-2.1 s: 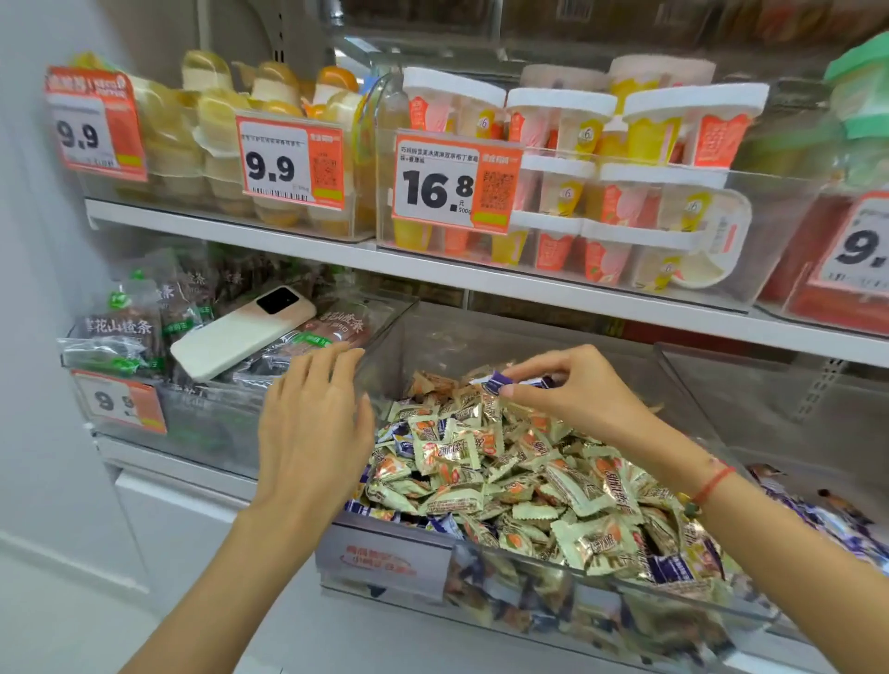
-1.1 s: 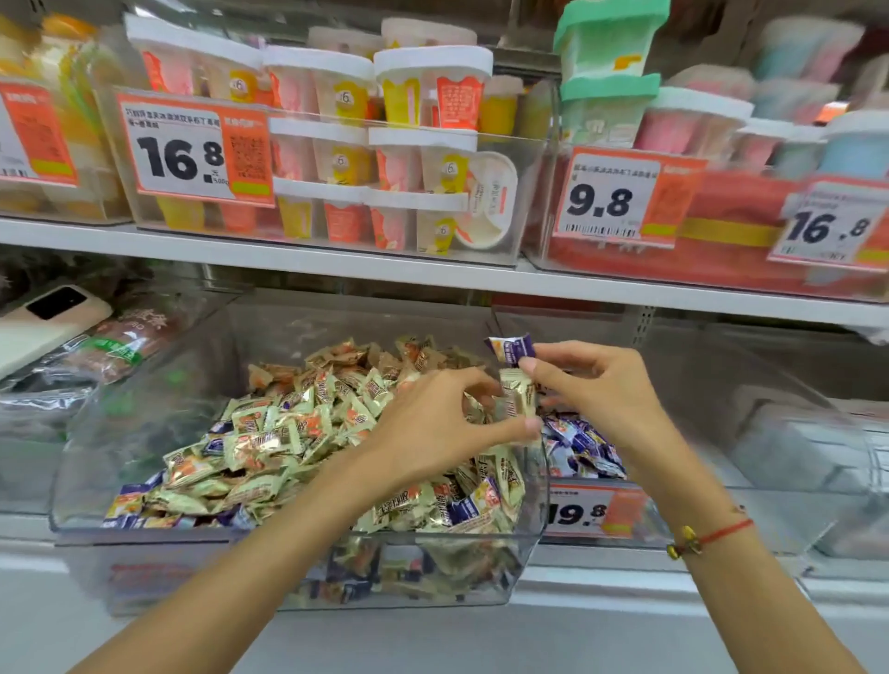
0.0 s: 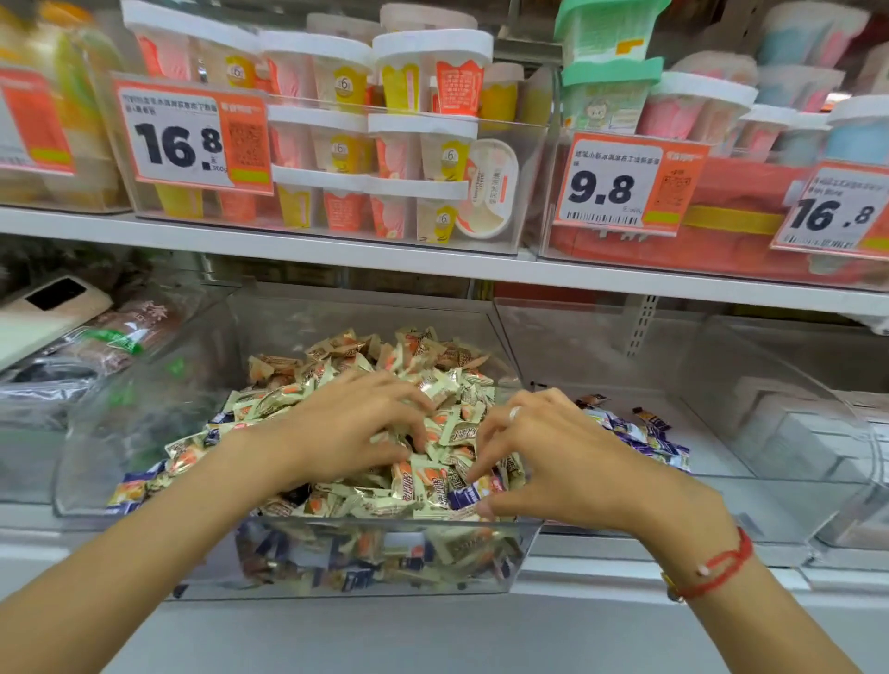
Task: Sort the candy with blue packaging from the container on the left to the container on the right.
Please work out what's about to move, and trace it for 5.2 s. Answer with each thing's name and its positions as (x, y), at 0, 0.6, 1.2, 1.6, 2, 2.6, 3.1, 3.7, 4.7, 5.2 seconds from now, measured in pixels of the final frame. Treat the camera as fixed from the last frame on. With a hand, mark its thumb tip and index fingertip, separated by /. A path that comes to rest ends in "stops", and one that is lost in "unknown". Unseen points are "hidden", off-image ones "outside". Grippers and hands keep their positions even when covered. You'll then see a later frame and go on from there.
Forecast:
blue-wrapped candy: (472, 493) (568, 363) hidden hidden hidden hidden hidden hidden hidden hidden
blue-wrapped candy: hidden hidden hidden hidden hidden hidden (301, 384) (142, 341) (149, 340) (272, 340)
blue-wrapped candy: hidden hidden hidden hidden hidden hidden hidden (228, 432) (217, 432) (373, 379)
left hand: (424, 452)/(435, 444) (344, 366)/(327, 345) (158, 365)/(149, 321) (138, 357)/(151, 321) (141, 363)/(154, 327) (281, 409)/(303, 406) (304, 390)/(290, 391) (153, 346)/(148, 328) (158, 342)/(147, 329) (268, 351)/(271, 326)
right hand: (462, 504)/(450, 471) (567, 365)/(562, 353) (261, 344)/(255, 340) (246, 414)/(260, 410) (331, 407)/(314, 392) (355, 407)/(340, 411) (337, 400)/(329, 389) (208, 450)/(225, 435) (211, 441)/(225, 418) (357, 388)/(366, 358)

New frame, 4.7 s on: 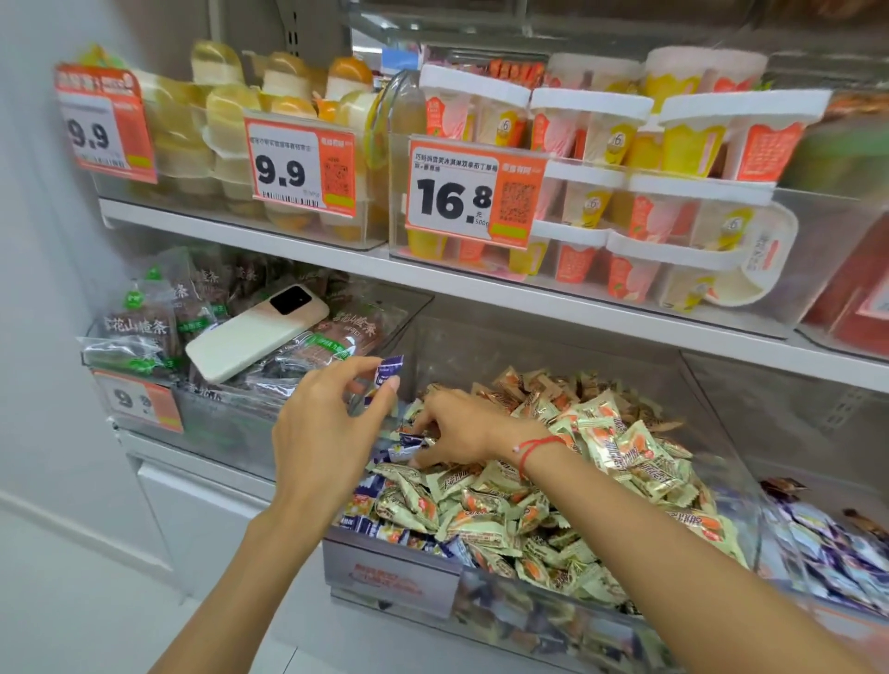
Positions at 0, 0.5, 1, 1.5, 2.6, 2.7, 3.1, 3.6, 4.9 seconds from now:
blue-wrapped candy: (388, 370) (502, 393) (839, 476) hidden hidden hidden hidden hidden hidden
blue-wrapped candy: (406, 449) (594, 448) (870, 487) hidden hidden hidden hidden hidden hidden
blue-wrapped candy: hidden hidden hidden hidden (407, 446) (430, 438) (593, 457) (520, 438) (590, 411)
left hand: (397, 375)/(385, 358) (500, 404)/(500, 376) (833, 470)/(843, 440) (539, 400)/(548, 369) (369, 396)/(374, 356) (367, 401)/(371, 362) (501, 402)/(515, 391) (469, 459)/(473, 448) (570, 398)/(574, 396)
right hand: (405, 459)/(411, 435) (584, 459)/(584, 422) (860, 507)/(860, 467) (748, 474)/(725, 463) (414, 441)/(422, 450) (429, 435)/(434, 444) (585, 456)/(570, 437) (521, 438)/(517, 437) (587, 418)/(595, 428)

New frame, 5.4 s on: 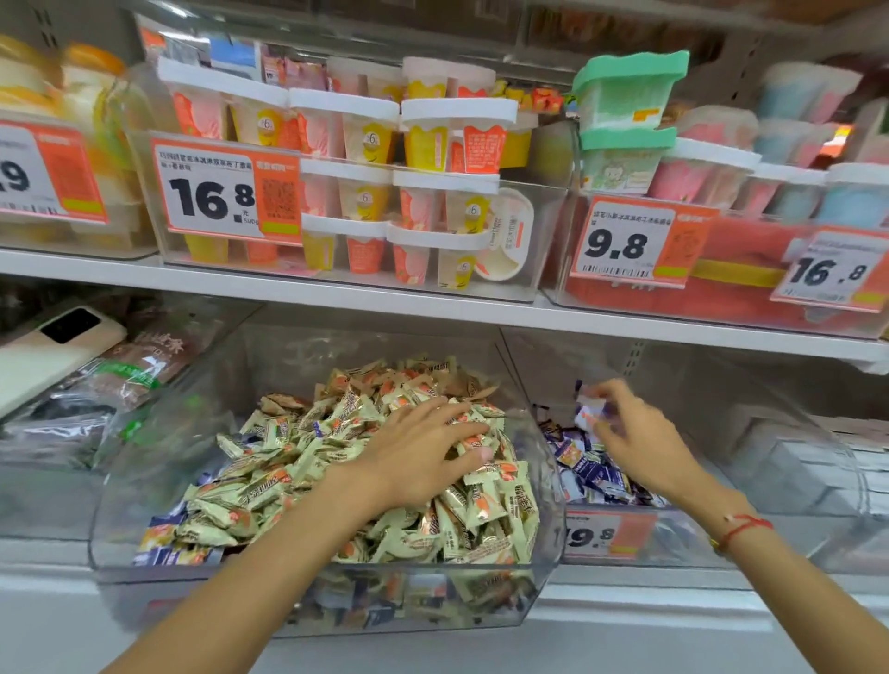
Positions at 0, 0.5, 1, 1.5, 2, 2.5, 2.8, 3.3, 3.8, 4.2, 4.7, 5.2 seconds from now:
blue-wrapped candy: hidden hidden hidden hidden (313, 429) (322, 394) (403, 389) (605, 390) hidden hidden hidden hidden
left hand: (490, 451)/(490, 419) (407, 473)/(402, 435) (194, 419)/(201, 370) (160, 412)/(184, 372) (163, 418)/(190, 384) (205, 402)/(216, 379) (392, 382)/(412, 377) (503, 449)/(491, 399) (426, 467)/(429, 425) (338, 428)/(316, 450) (175, 406)/(174, 354) (172, 410)/(171, 359)
right hand: (590, 420)/(586, 405) (489, 409)/(466, 404) (297, 387)/(290, 386) (280, 446)/(273, 420) (352, 405)/(357, 402) (302, 405)/(311, 402) (398, 374)/(407, 373) (608, 380)/(601, 368) (554, 437)/(547, 407) (418, 390)/(400, 388) (262, 422)/(278, 413) (311, 419)/(301, 423)

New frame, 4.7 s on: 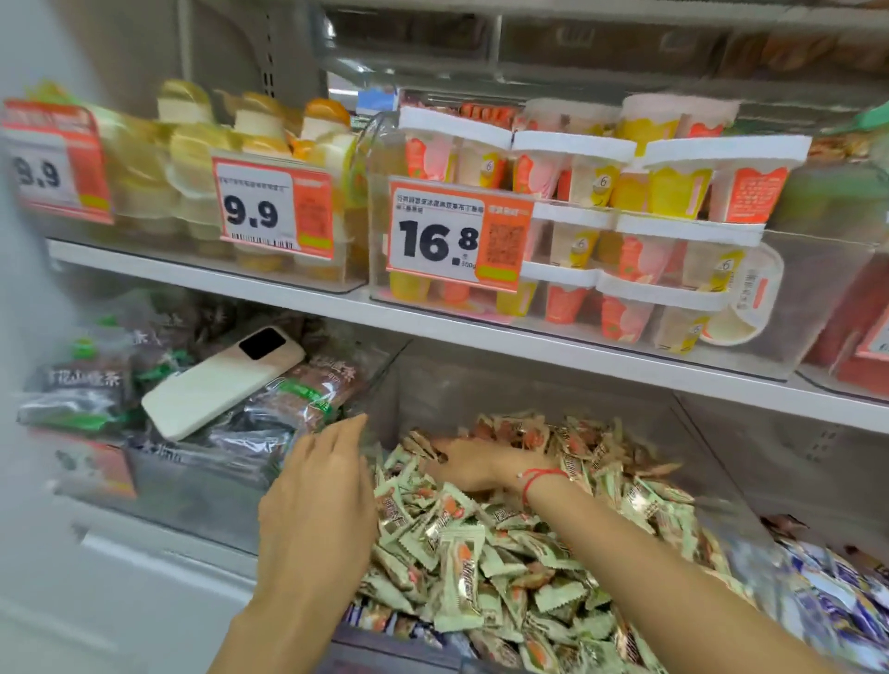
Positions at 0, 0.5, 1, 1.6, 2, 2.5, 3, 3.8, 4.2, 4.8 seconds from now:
blue-wrapped candy: hidden hidden hidden (564, 479) (621, 456) (630, 463) (642, 472) hidden hidden hidden
blue-wrapped candy: hidden hidden hidden hidden (474, 456) (472, 449) (587, 472) hidden hidden hidden
left hand: (362, 444)/(362, 389) (361, 450)/(362, 395) (347, 463)/(356, 416) (464, 448)/(497, 433) (457, 468)/(430, 499) (488, 457)/(465, 441) (597, 478)/(592, 461) (605, 590)/(584, 516) (457, 474)/(452, 441) (453, 464)/(454, 432)
right hand: (416, 463)/(423, 452) (478, 473)/(461, 473) (518, 439)/(485, 435) (542, 481)/(535, 485) (622, 450)/(596, 432) (618, 472)/(576, 438) (604, 452)/(599, 463) (792, 525)/(768, 480) (601, 461)/(586, 431) (519, 518)/(487, 472)

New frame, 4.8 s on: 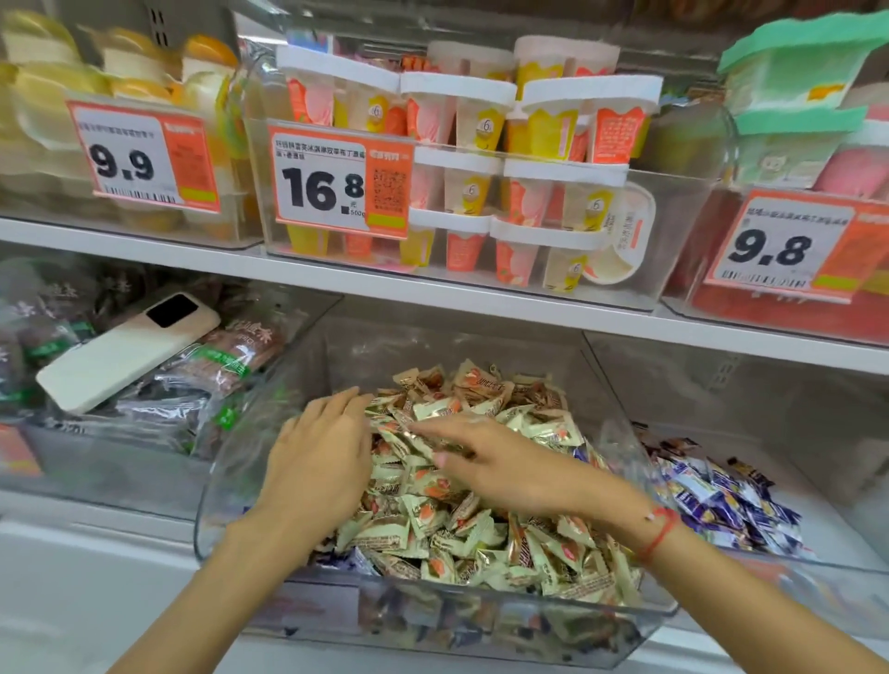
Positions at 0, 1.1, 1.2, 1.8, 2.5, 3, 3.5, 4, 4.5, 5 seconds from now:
blue-wrapped candy: (585, 454) (585, 454) (585, 454) (576, 446) (567, 436) (700, 401) hidden hidden hidden hidden
left hand: (369, 412)/(373, 384) (535, 445)/(521, 439) (480, 430)/(474, 424) (576, 443)/(569, 429) (578, 452)/(574, 435) (577, 459)/(571, 407) (443, 418)/(439, 407) (454, 530)/(460, 482) (405, 404)/(417, 383) (384, 507)/(411, 479)
right hand: (427, 454)/(401, 417) (628, 431)/(609, 417) (628, 442)/(607, 425) (625, 473)/(616, 425) (653, 470)/(629, 440) (702, 406)/(710, 407) (671, 448)/(653, 428) (512, 519)/(469, 475) (523, 470)/(479, 436) (454, 508)/(446, 473)

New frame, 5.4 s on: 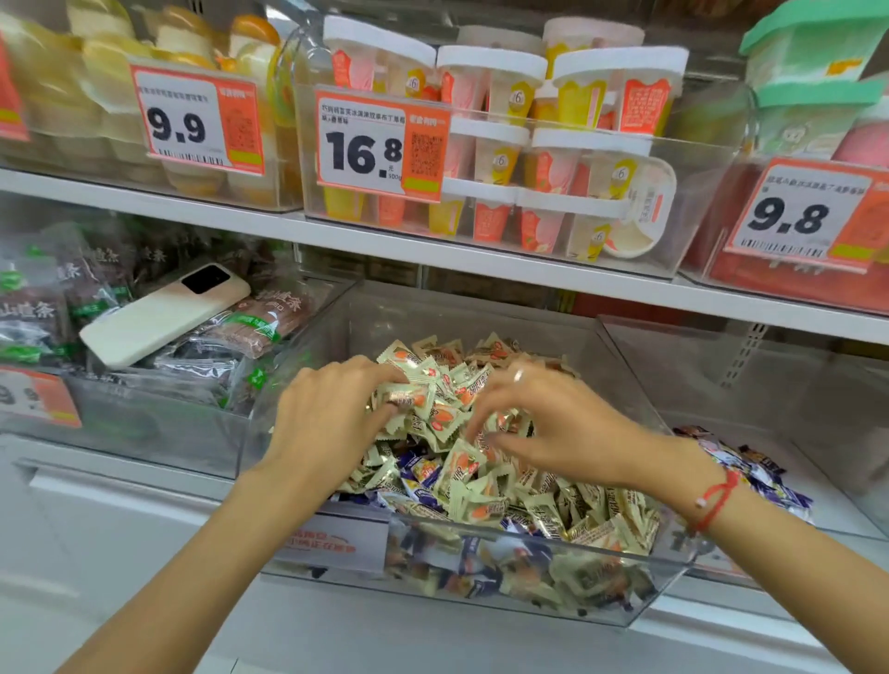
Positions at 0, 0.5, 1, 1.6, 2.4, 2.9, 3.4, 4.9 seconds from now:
blue-wrapped candy: (421, 471) (416, 467) (521, 392) (527, 430) hidden hidden hidden hidden
blue-wrapped candy: hidden hidden hidden hidden hidden hidden (515, 402) (565, 390)
left hand: (406, 396)/(412, 364) (355, 442)/(393, 385) (365, 445)/(396, 400) (477, 421)/(475, 403) (421, 438)/(442, 411) (415, 451)/(426, 433) (431, 465)/(459, 453) (471, 428)/(488, 391)
right hand: (477, 438)/(458, 425) (419, 497)/(406, 456) (509, 402)/(489, 378) (495, 434)/(485, 395) (682, 435)/(670, 410) (462, 497)/(429, 459) (496, 410)/(513, 397) (557, 397)/(548, 372)

